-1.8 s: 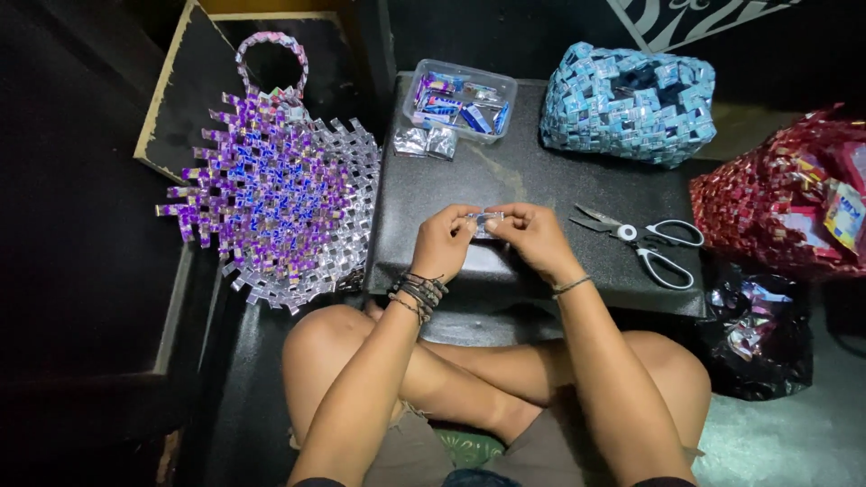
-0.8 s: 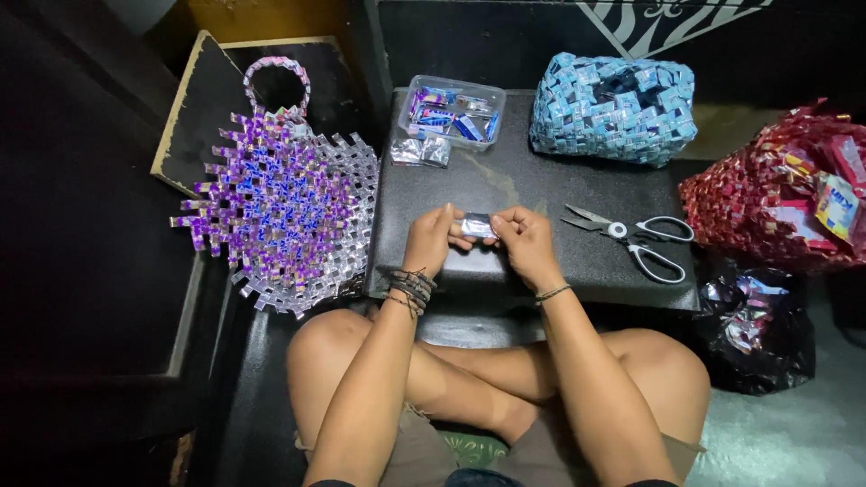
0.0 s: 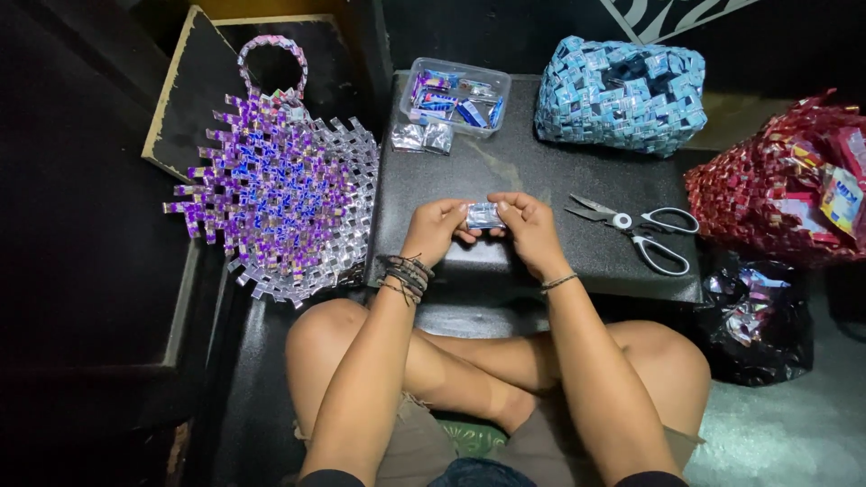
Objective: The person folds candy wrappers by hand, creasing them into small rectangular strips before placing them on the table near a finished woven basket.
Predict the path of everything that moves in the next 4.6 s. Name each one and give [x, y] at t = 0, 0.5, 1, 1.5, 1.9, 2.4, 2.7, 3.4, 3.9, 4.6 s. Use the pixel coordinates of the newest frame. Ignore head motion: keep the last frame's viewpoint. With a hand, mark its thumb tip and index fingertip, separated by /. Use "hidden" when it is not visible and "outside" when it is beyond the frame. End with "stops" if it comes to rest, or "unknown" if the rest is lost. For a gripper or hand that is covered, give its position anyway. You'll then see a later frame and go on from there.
left hand: [463, 207]/[473, 206] [467, 220]/[468, 197] [475, 216]/[476, 211] [466, 219]/[472, 208] [472, 207]/[476, 204] [475, 222]/[477, 213] [470, 221]/[475, 213] [468, 219]/[469, 214] [476, 219]/[478, 222] [469, 217]/[475, 220]
right hand: [503, 203]/[493, 197] [500, 207]/[499, 187] [487, 214]/[487, 200] [497, 218]/[491, 207] [497, 221]/[492, 211] [482, 219]/[482, 211] [486, 219]/[487, 212] [490, 216]/[490, 214] [488, 211]/[489, 213] [481, 215]/[484, 213]

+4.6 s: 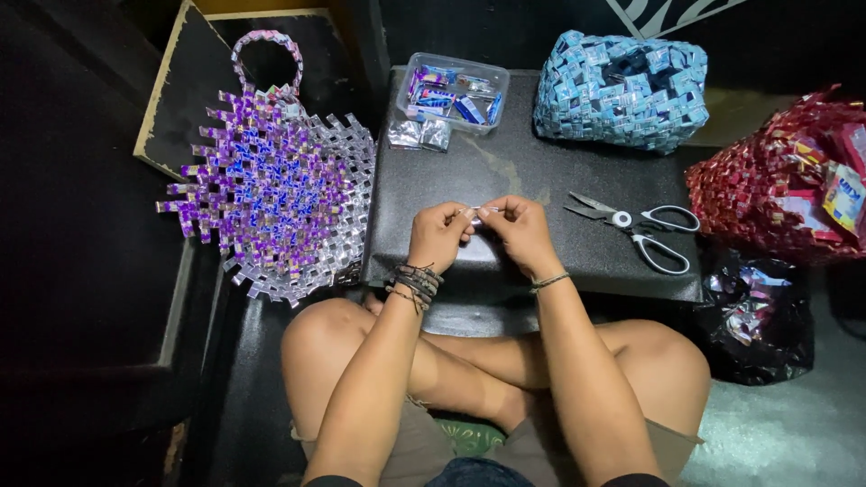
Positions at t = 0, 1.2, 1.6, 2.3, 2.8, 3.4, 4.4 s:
small silver and blue foil wrapper: [476, 215] [475, 212] [473, 210] [481, 215] [480, 215] [493, 200] [542, 159]
left hand: [467, 215]/[473, 218] [469, 210]/[474, 216] [460, 206]/[471, 210] [471, 210]/[474, 218] [466, 211]/[474, 215] [480, 196]/[486, 197] [532, 151]/[539, 158]
right hand: [480, 212]/[483, 211] [479, 208]/[479, 205] [485, 207]/[486, 207] [492, 206]/[485, 207] [490, 207]/[491, 212] [513, 190]/[504, 196] [551, 155]/[551, 160]

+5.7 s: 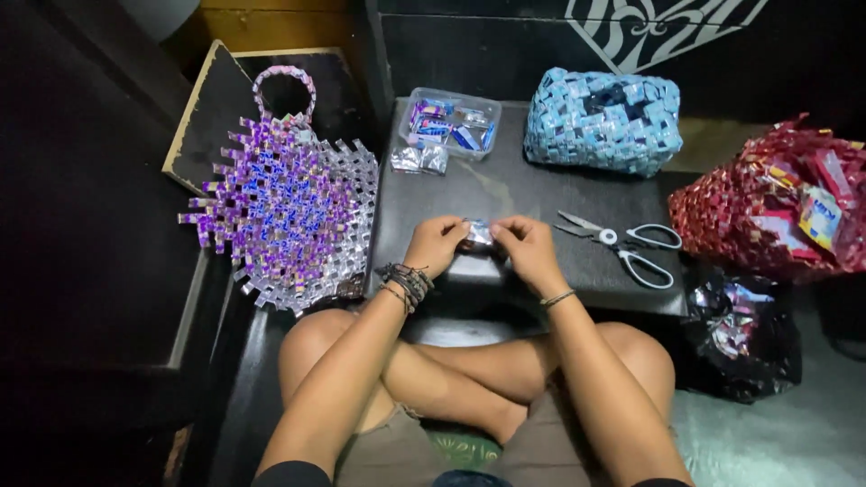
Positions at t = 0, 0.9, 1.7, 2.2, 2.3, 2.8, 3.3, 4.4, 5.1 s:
small silver and blue foil wrapper: [479, 234] [469, 233] [469, 236] [480, 247] [484, 250] [471, 279] [485, 319] [528, 356] [525, 383]
left hand: [465, 226]/[468, 232] [464, 240]/[470, 241] [457, 235]/[472, 240] [465, 245]/[475, 224] [468, 245]/[477, 234] [449, 270]/[465, 266] [471, 312]/[470, 307] [512, 357]/[500, 341] [517, 392]/[517, 367]
right hand: [495, 232]/[492, 230] [481, 233]/[478, 227] [481, 230]/[480, 232] [494, 245]/[494, 251] [495, 247]/[495, 253] [481, 291]/[487, 296] [483, 339]/[500, 322] [539, 363]/[557, 341] [539, 393]/[543, 372]

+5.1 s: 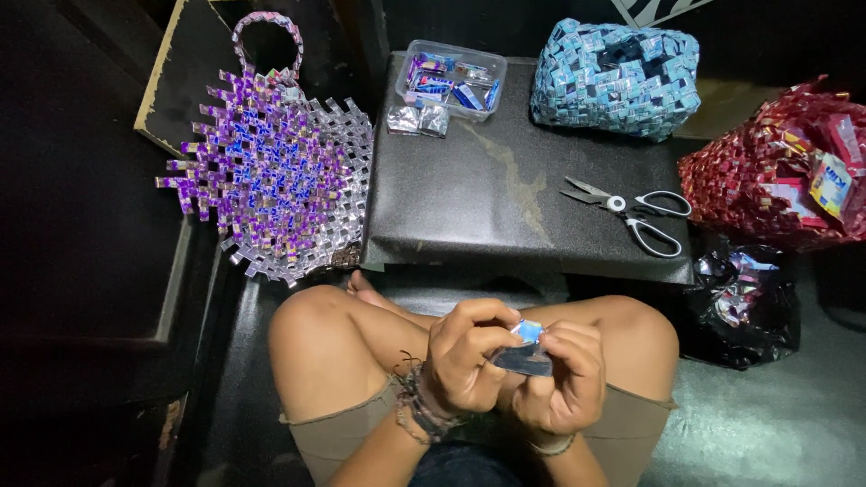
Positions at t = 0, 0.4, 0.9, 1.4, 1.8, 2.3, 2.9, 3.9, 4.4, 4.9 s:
small silver and blue foil wrapper: [524, 350] [517, 370] [505, 361] [504, 360] [505, 363] [501, 358] [505, 348] [465, 182] [462, 174] [454, 169]
left hand: [516, 360]/[516, 335] [500, 378]/[508, 356] [478, 354]/[477, 346] [475, 350]/[483, 346] [487, 355]/[469, 352] [479, 350]/[472, 346] [485, 343]/[487, 331] [453, 175]/[451, 164] [449, 173]/[451, 179] [445, 162]/[450, 173]
right hand: [537, 360]/[542, 339] [530, 394]/[534, 372] [542, 378]/[536, 371] [533, 365]/[521, 367] [535, 361]/[535, 367] [531, 376]/[508, 347] [527, 345]/[534, 353] [480, 184]/[481, 176] [466, 179]/[466, 164] [458, 169]/[461, 169]

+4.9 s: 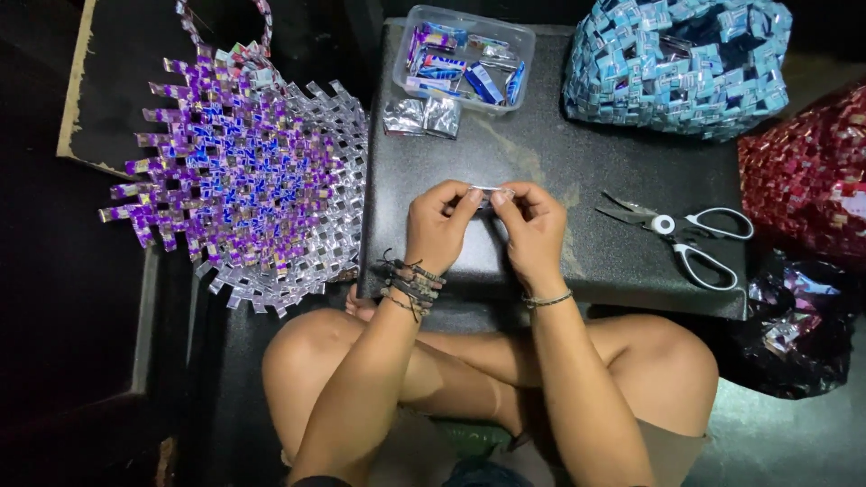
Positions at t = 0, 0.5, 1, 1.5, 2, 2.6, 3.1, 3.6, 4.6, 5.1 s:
left hand: [475, 189]/[481, 202] [477, 193]/[481, 200] [489, 198]/[489, 198] [483, 193]/[484, 202] [472, 193]/[485, 188] [491, 197]/[478, 179] [488, 201]/[482, 206] [475, 200]/[482, 190] [466, 208]/[477, 204] [485, 203]/[480, 185]
right hand: [491, 195]/[494, 193] [489, 196]/[493, 195] [495, 198]/[495, 201] [498, 201]/[492, 200] [502, 198]/[501, 204] [506, 196]/[509, 183] [494, 205]/[496, 198] [505, 206]/[503, 193] [516, 209]/[507, 203] [512, 212]/[511, 202]

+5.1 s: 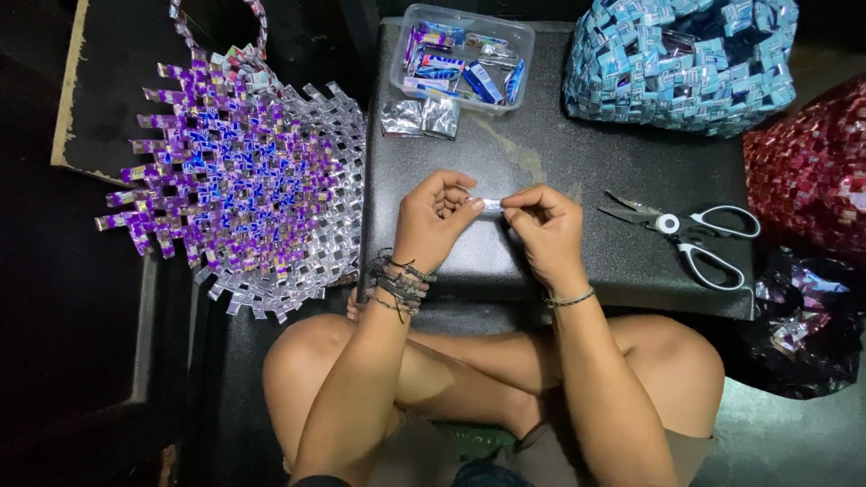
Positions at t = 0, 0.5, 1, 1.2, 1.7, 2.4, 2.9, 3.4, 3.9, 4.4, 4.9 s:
small silver and blue foil wrapper: [487, 204] [486, 197] [488, 198] [489, 198] [488, 197] [484, 195] [479, 192] [475, 188] [468, 188] [471, 188] [463, 189]
left hand: [479, 204]/[474, 186] [476, 201]/[477, 190] [479, 203]/[482, 197] [474, 194]/[479, 196] [469, 190]/[479, 199] [467, 185]/[477, 198] [464, 187]/[472, 194] [456, 178]/[470, 188] [473, 187]/[474, 193] [448, 177]/[464, 191] [471, 186]/[471, 187]
right hand: [507, 214]/[505, 203] [489, 202]/[492, 193] [491, 199]/[496, 199] [492, 195]/[499, 198] [505, 188]/[504, 198] [499, 188]/[498, 200] [484, 178]/[486, 192] [492, 181]/[482, 200] [490, 185]/[479, 200] [495, 183]/[483, 202] [488, 183]/[481, 201]

